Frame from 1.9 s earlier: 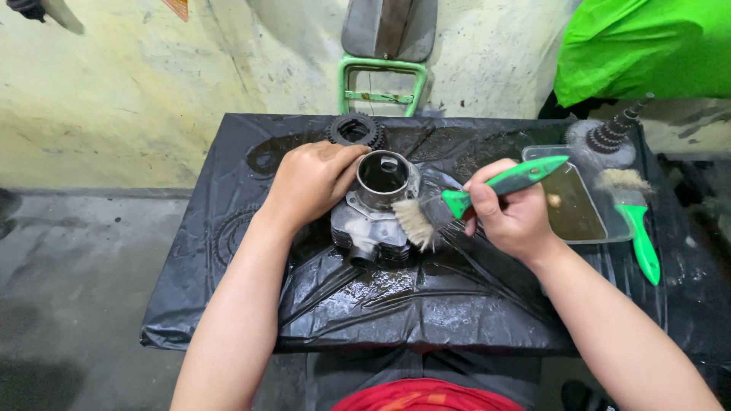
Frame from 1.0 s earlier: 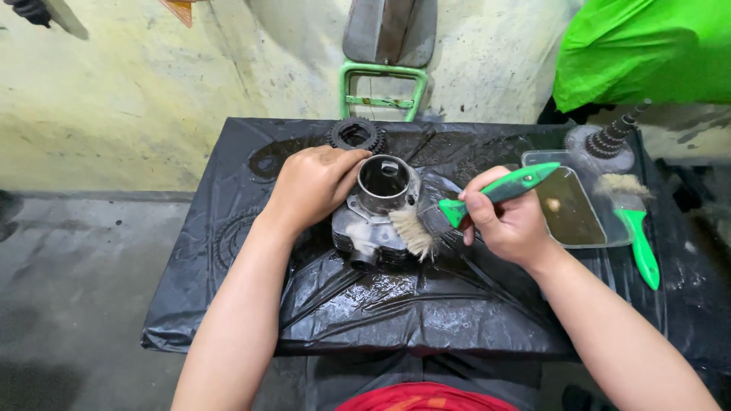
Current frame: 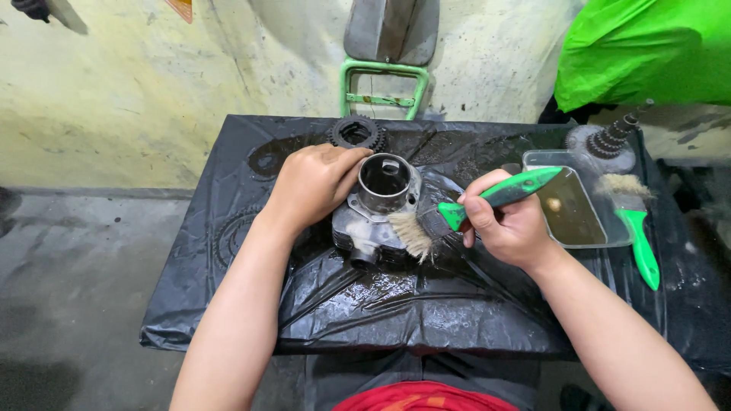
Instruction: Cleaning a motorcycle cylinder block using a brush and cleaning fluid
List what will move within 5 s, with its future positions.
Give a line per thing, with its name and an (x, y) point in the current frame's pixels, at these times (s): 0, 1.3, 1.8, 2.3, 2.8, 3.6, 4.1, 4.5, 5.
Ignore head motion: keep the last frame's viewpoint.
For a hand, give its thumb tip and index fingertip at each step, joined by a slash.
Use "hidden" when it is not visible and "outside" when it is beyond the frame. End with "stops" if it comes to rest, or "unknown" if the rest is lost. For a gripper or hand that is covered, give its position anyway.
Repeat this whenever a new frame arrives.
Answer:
paintbrush with green and gray handle: (471, 207) (472, 206) (470, 207) (482, 191) (468, 203) (483, 183) (477, 197) (477, 237) (478, 227)
right hand: (471, 199)/(463, 201) (473, 196)/(465, 201) (470, 197)/(464, 202) (487, 176)/(476, 183) (470, 192)/(461, 198) (471, 184)/(485, 176) (468, 185)/(480, 189) (486, 252)/(464, 235) (476, 223)/(463, 226)

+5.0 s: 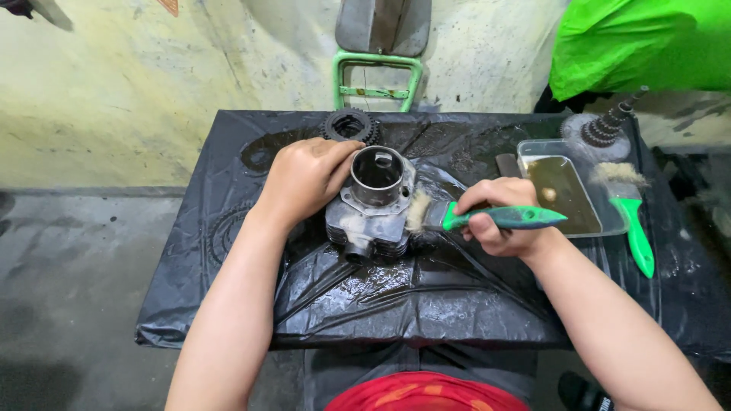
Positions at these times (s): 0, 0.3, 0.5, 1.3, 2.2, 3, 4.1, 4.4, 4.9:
paintbrush with green and gray handle: (473, 217) (473, 193) (468, 209) (472, 224) (470, 226) (478, 198) (473, 206) (552, 146) (617, 131)
right hand: (470, 213)/(457, 216) (466, 182)/(457, 193) (466, 194)/(450, 207) (468, 208)/(447, 231) (461, 213)/(443, 231) (470, 183)/(451, 198) (462, 194)/(450, 194) (541, 132)/(535, 133) (604, 140)/(607, 125)

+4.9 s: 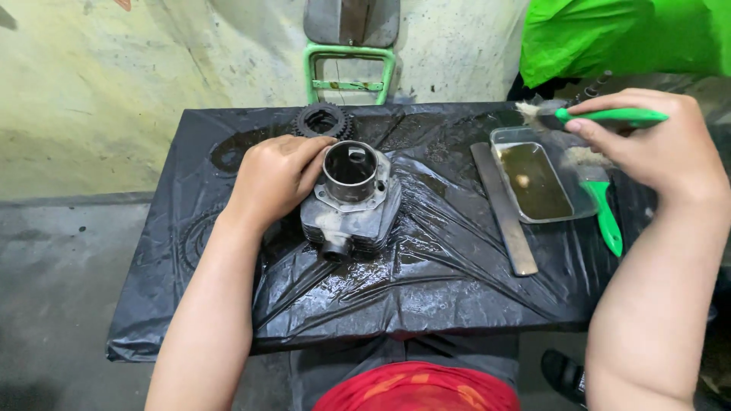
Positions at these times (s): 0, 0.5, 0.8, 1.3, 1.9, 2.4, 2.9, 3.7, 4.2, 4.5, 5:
paintbrush with green and gray handle: (585, 116) (615, 136) (581, 175) (575, 174) (584, 169) stops
wide all-green paintbrush with frayed bristles: (598, 200) (598, 200) (598, 200) (598, 200) (598, 200) (599, 199) (662, 134) (409, 192) (406, 197) (399, 204) (387, 214)
right hand: (573, 126)/(575, 111) (609, 141)/(607, 126) (621, 188)/(593, 157) (592, 169)/(631, 159) (595, 170)/(599, 179) (596, 202)/(604, 179) (648, 134)/(672, 141) (428, 199)/(421, 178) (453, 188)/(464, 178) (480, 180)/(478, 160) (457, 203)/(442, 192)

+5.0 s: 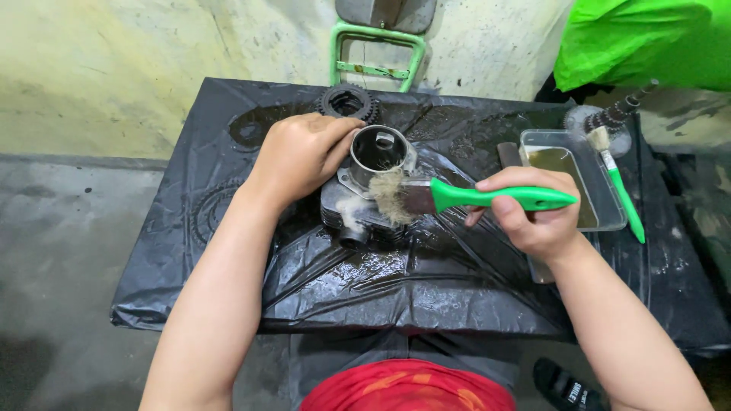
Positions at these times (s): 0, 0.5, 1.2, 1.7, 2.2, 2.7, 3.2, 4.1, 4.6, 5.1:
wide all-green paintbrush with frayed bristles: (466, 198) (487, 187) (499, 174) (483, 198) (489, 198) (490, 209) (488, 210) (493, 203) (498, 185) (500, 175)
right hand: (489, 200)/(473, 187) (525, 183)/(508, 176) (517, 162)/(499, 168) (493, 200)/(472, 202) (513, 190)/(472, 193) (508, 195)/(475, 204) (500, 193)/(474, 206) (501, 194)/(479, 200) (512, 166)/(493, 180) (516, 158)/(495, 169)

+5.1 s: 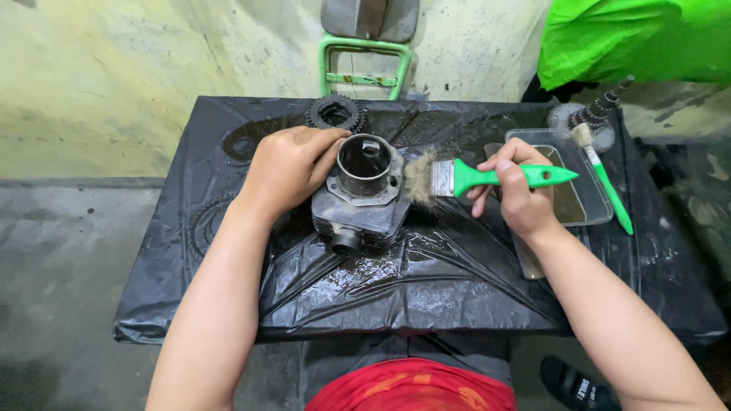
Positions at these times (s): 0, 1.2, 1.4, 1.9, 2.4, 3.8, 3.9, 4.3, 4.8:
wide all-green paintbrush with frayed bristles: (484, 177) (482, 186) (481, 187) (485, 178) (479, 191) (481, 195) (481, 190) (481, 186) (476, 203)
right hand: (500, 160)/(482, 172) (497, 167)/(479, 179) (499, 168)/(478, 180) (501, 163)/(482, 171) (494, 176)/(472, 184) (495, 181)/(473, 190) (494, 177)/(473, 185) (496, 171)/(474, 181) (492, 191)/(469, 200)

